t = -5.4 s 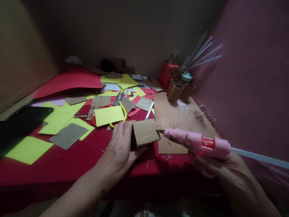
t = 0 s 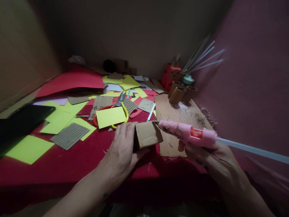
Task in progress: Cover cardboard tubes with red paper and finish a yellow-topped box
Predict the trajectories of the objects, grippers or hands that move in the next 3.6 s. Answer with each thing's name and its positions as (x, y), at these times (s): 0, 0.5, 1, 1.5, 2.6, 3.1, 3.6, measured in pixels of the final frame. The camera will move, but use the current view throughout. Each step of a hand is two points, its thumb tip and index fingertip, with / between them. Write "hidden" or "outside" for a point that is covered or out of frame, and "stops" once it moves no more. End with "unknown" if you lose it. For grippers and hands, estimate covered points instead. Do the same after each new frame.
pink hot glue gun: (192, 134) (184, 136) (191, 136) (182, 136) hidden (176, 137) (180, 136)
right hand: (186, 146)/(177, 127) (178, 148)/(167, 135) (184, 147)/(173, 129) (175, 150)/(164, 135) unknown

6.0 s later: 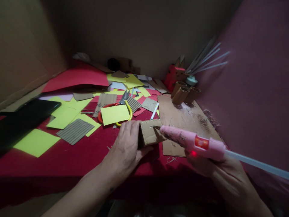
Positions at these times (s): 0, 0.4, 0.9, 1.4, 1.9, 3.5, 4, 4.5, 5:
pink hot glue gun: (196, 145) (197, 151) (196, 150) (195, 150) (195, 150) hidden (208, 127) stops
small cardboard box with a drawn face: (151, 133) (151, 132) (151, 133) (152, 133) (152, 133) (156, 142) stops
yellow paper rectangle: (116, 115) (116, 115) (116, 115) (116, 115) (116, 115) (116, 115) (114, 115) (129, 118) (150, 123)
right hand: (190, 162)/(177, 134) (195, 171)/(180, 143) (190, 169)/(179, 140) unknown

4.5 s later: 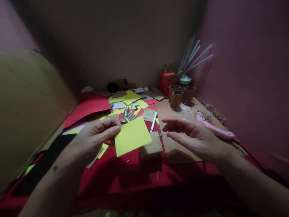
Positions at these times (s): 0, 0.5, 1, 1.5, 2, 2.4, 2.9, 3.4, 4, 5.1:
yellow paper rectangle: (129, 136) (145, 138) (147, 142) stops
right hand: (168, 133)/(160, 124) (162, 138)/(156, 128) (163, 142)/(156, 134) (162, 142)/(156, 135) (166, 139)/(160, 129) (161, 153)/(152, 151) (162, 156)/(152, 147) (153, 160)/(149, 136) (154, 158)/(148, 130) (157, 158)/(150, 135)

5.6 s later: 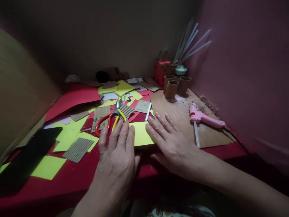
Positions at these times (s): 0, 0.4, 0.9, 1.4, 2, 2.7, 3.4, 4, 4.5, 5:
small cardboard box with a drawn face: hidden hidden (133, 147) (133, 150) (132, 152) hidden hidden (136, 137) (138, 133) (141, 132)
yellow paper rectangle: (140, 134) (135, 135) (138, 134) (137, 136) (137, 137) (135, 137) (140, 135) (126, 125) (130, 119) (135, 117)
left hand: (137, 147)/(136, 127) (131, 151)/(127, 125) (128, 148)/(119, 125) (135, 147)/(122, 120) (137, 148)/(119, 124) (134, 147)/(118, 126) (131, 143)/(119, 126) (132, 142)/(114, 122) (136, 137)/(118, 112) (131, 123)/(130, 115)
right hand: (153, 151)/(147, 126) (140, 150)/(131, 130) (138, 155)/(121, 138) (142, 154)/(130, 134) (132, 174)/(134, 134) (127, 170)/(131, 132) (119, 169)/(117, 138) (153, 152)/(151, 116) (143, 133)/(141, 105) (139, 122)/(137, 114)

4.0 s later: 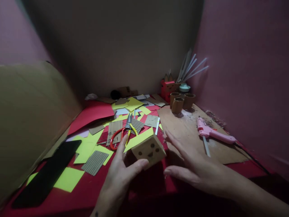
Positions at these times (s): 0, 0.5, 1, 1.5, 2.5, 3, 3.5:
small cardboard box with a drawn face: (149, 151) (152, 147) (156, 146) (157, 150) (162, 122) (162, 122) (163, 117)
yellow paper rectangle: (140, 139) (144, 133) (150, 133) (151, 135) (153, 109) (163, 110) (165, 107)
scissors with red and yellow handles: (128, 127) (128, 127) (128, 127) (128, 127) (126, 126) (116, 129) (144, 141)
left hand: (146, 156)/(128, 136) (151, 151)/(132, 128) (146, 137)/(144, 130) (146, 140)/(147, 134) (128, 138)/(124, 128) (131, 141)/(127, 137) (148, 160)/(148, 160)
right hand: (166, 166)/(162, 131) (157, 147)/(153, 121) (154, 137)/(151, 130) (156, 140)/(151, 131) (168, 115)/(163, 113) (168, 122)/(163, 107) (167, 122)/(172, 99)

